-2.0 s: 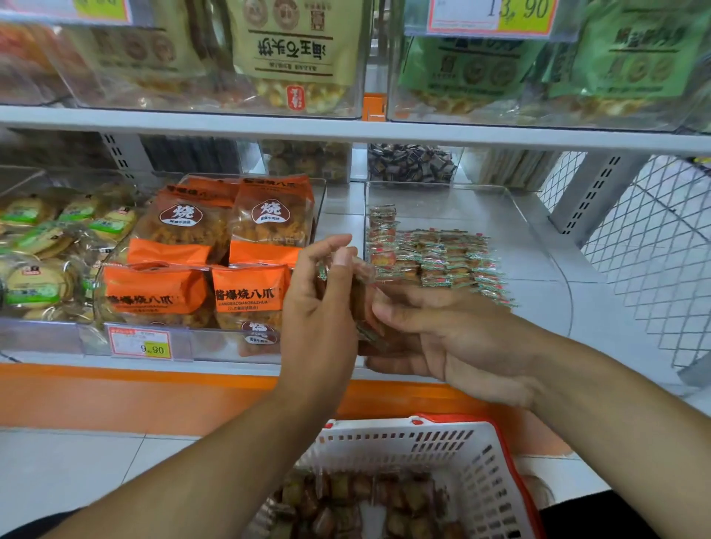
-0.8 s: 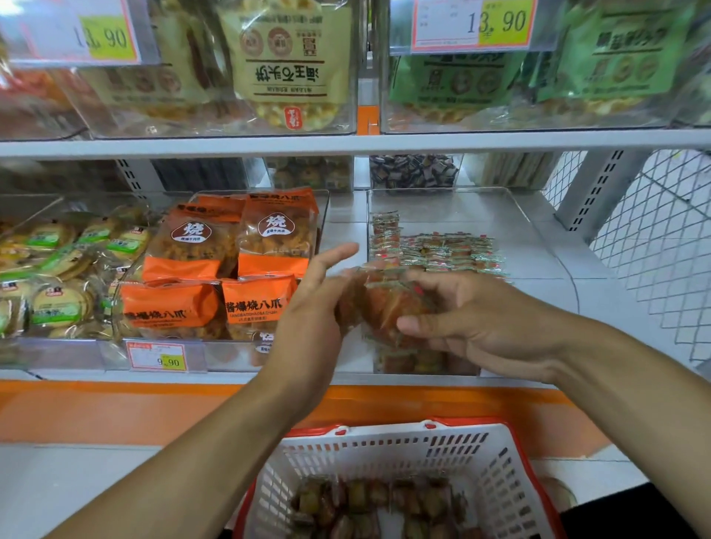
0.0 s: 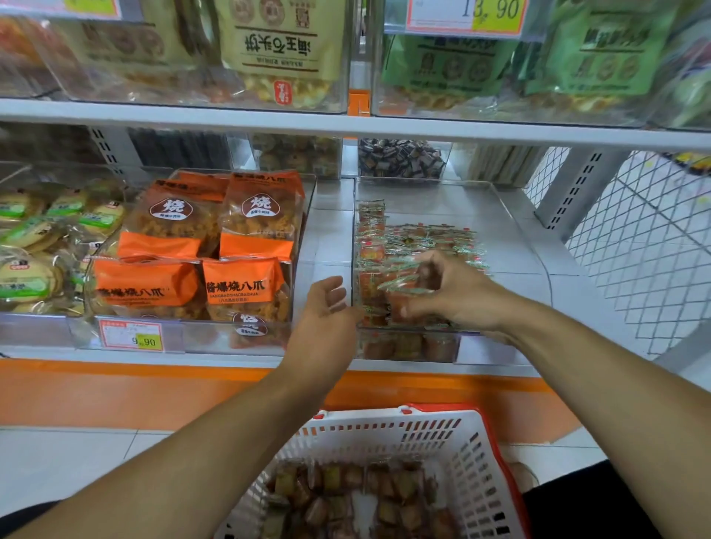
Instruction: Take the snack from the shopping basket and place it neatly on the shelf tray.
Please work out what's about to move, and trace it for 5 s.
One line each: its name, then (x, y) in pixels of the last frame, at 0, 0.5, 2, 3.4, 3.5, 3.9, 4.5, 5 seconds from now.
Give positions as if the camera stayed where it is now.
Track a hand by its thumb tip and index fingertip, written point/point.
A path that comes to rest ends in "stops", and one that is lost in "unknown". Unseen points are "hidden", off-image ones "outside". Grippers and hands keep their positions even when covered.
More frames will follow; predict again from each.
bunch of small wrapped snack cakes: (394, 291) (378, 295) stops
bunch of small wrapped snack cakes: hidden hidden hidden (353, 529) (353, 523) (361, 476) (385, 385) (401, 370)
left hand: (359, 302)/(346, 270) (369, 317)/(357, 279) outside/(312, 537) outside/(355, 532) (363, 526)/(362, 522) (371, 471)/(375, 470) (389, 370)/(406, 356) (403, 347)/(422, 351)
right hand: (397, 316)/(406, 270) (390, 329)/(372, 280) outside/(412, 488) outside/(357, 521) outside/(354, 514) (371, 512)/(353, 478) (397, 379)/(396, 353) (411, 342)/(398, 335)

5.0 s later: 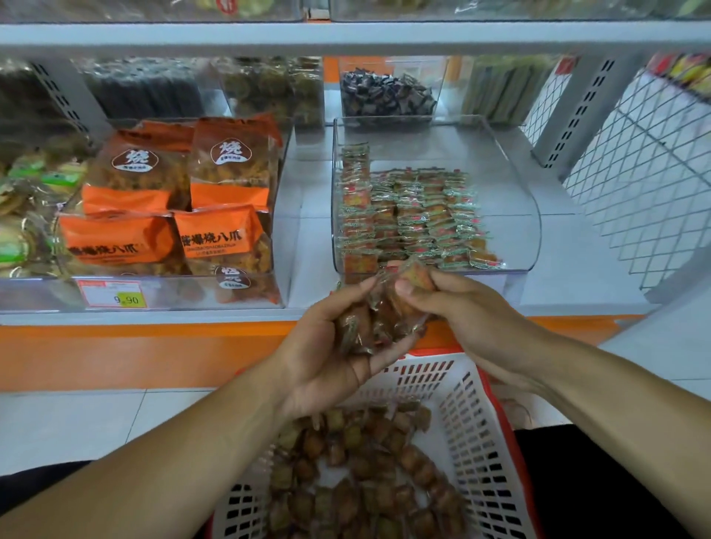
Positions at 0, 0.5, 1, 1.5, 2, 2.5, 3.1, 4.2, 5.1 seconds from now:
bunch of small wrapped snack cakes: (383, 311) (382, 339) (387, 325) (383, 303) (383, 284) (414, 197) (384, 167) (387, 179) hidden
left hand: (384, 287)/(406, 293) (391, 322)/(428, 321) (371, 306)/(392, 313) (370, 276)/(396, 283) (375, 234)/(392, 231) (391, 145)/(386, 144) (389, 236)/(355, 158) (383, 242)/(353, 172) (336, 529)/(315, 463)
right hand: (391, 282)/(378, 276) (406, 360)/(379, 338) (402, 338)/(377, 281) (398, 295)/(372, 287) (402, 267)/(351, 270) (428, 185)/(376, 183) (363, 174)/(366, 150) (382, 191)/(409, 138) (401, 520)/(404, 454)

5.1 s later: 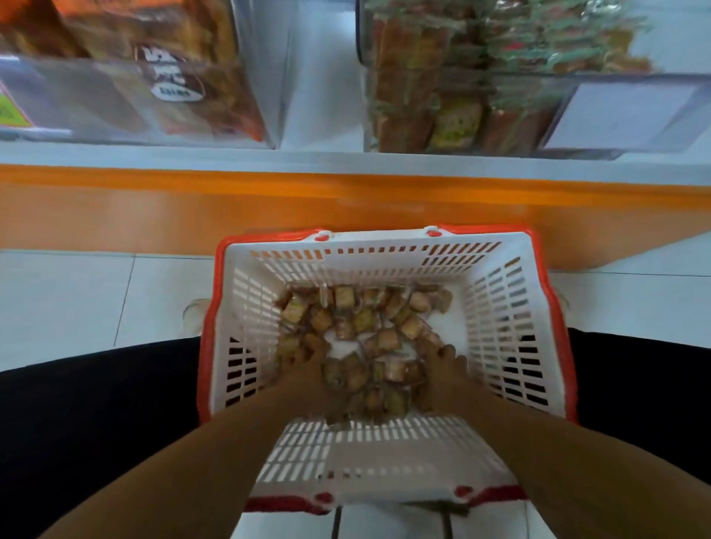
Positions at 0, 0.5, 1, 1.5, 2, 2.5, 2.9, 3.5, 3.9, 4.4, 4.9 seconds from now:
bunch of small wrapped snack cakes: hidden (370, 372) (374, 372) (389, 337) (420, 212) (432, 179) (427, 156) (416, 107) (431, 130) (434, 122) (463, 71)
left hand: (344, 399)/(323, 339) (365, 390)/(358, 347) (378, 377)/(383, 369) (373, 342)/(386, 336) (407, 266)/(437, 249) (476, 174)/(490, 184) (475, 111)/(480, 150) (483, 54)/(480, 73) (475, 126)/(478, 110) (466, 48)/(474, 105) (446, 18)/(484, 68)
right hand: (410, 395)/(418, 335) (384, 394)/(384, 356) (384, 385)/(380, 369) (414, 350)/(391, 329) (458, 194)/(446, 116) (456, 209)/(435, 97) (582, 26)/outside (509, 64)/(465, 30) (517, 126)/(481, 83) (493, 93)/(424, 71) (570, 42)/(462, 14)

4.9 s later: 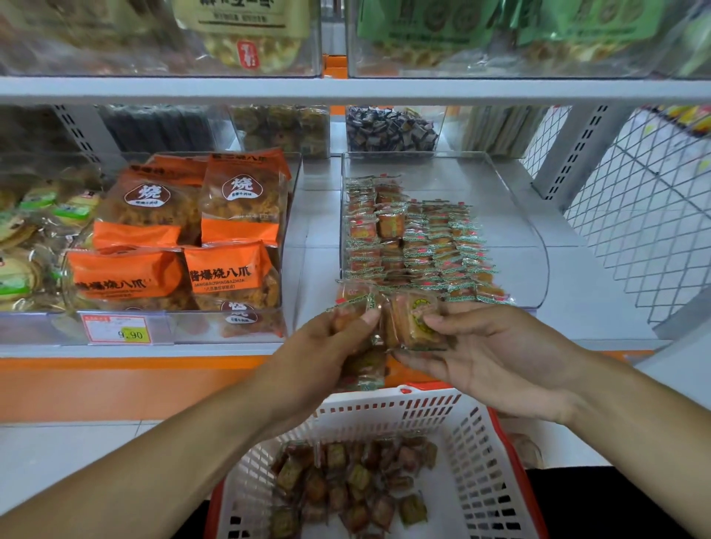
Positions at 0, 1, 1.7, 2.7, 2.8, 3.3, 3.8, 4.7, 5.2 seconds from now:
bunch of small wrapped snack cakes: (387, 331) (393, 322) (406, 275) (392, 267) (392, 268) (379, 269) (406, 247) (397, 273) (397, 271)
left hand: (377, 313)/(397, 326) (370, 257)/(407, 303) (402, 198)/(420, 253) (393, 236)/(399, 266) (389, 234)/(397, 266) (353, 213)/(370, 235) (396, 259)/(392, 256) (393, 308)/(395, 309) (393, 308)/(394, 298)
right hand: (422, 326)/(383, 310) (412, 338)/(373, 299) (425, 273)/(386, 209) (395, 273)/(409, 202) (394, 267)/(415, 194) (376, 241)/(371, 246) (436, 240)/(426, 229) (403, 295)/(385, 254) (399, 294)/(378, 251)

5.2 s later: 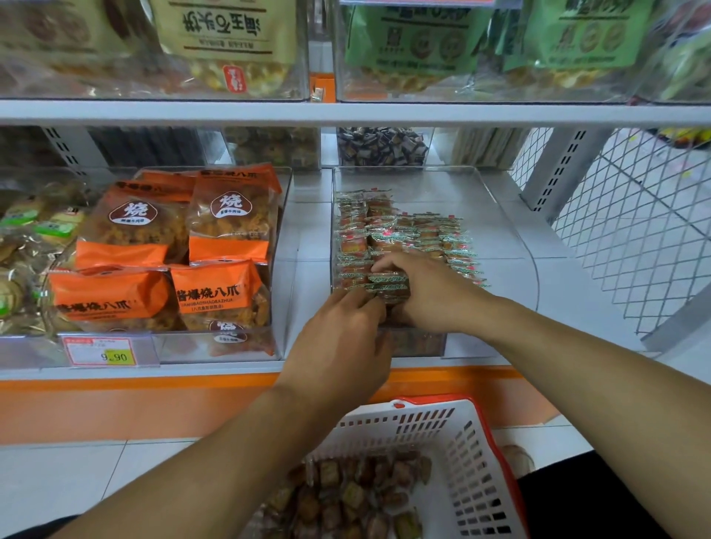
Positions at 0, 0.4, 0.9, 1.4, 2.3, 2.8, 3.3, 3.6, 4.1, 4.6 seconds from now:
bunch of small wrapped snack cakes: (389, 286) (394, 280) (390, 275) (389, 271) stops
bunch of small wrapped snack cakes: hidden hidden hidden hidden outside outside outside (358, 535) (372, 433) (375, 383)
left hand: (384, 326)/(386, 316) (387, 327)/(387, 321) (387, 331)/(386, 320) (395, 357)/(390, 363) outside outside outside outside/(376, 524) (394, 472)/(377, 396) (386, 409)/(372, 372)
right hand: (390, 310)/(369, 266) (396, 296)/(385, 260) (397, 293)/(397, 233) (394, 292)/(400, 231) outside/(370, 520) outside outside (353, 503)/(345, 477) (365, 390)/(349, 385) (387, 372)/(380, 319)

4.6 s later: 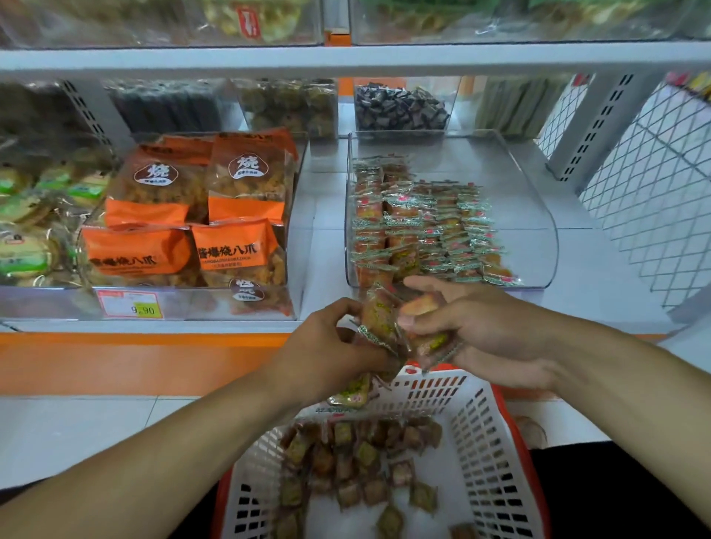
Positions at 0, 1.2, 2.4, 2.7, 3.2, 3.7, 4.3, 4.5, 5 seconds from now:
bunch of small wrapped snack cakes: (387, 339) (385, 366) (400, 305) (399, 306) (391, 294) (377, 280) (365, 269) (385, 273) (398, 254)
left hand: (396, 362)/(384, 330) (403, 387)/(408, 372) (406, 307)/(400, 270) (410, 298)/(399, 269) (389, 283)/(391, 284) (324, 213)/(341, 239) (315, 236)/(332, 219) (349, 219)/(348, 233) (375, 248)/(378, 232)
right hand: (398, 328)/(393, 281) (400, 367)/(385, 332) (406, 282)/(412, 234) (426, 282)/(416, 241) (417, 267)/(398, 259) (399, 291)/(370, 266) (369, 296)/(369, 246) (401, 307)/(375, 250) (409, 269)/(391, 234)

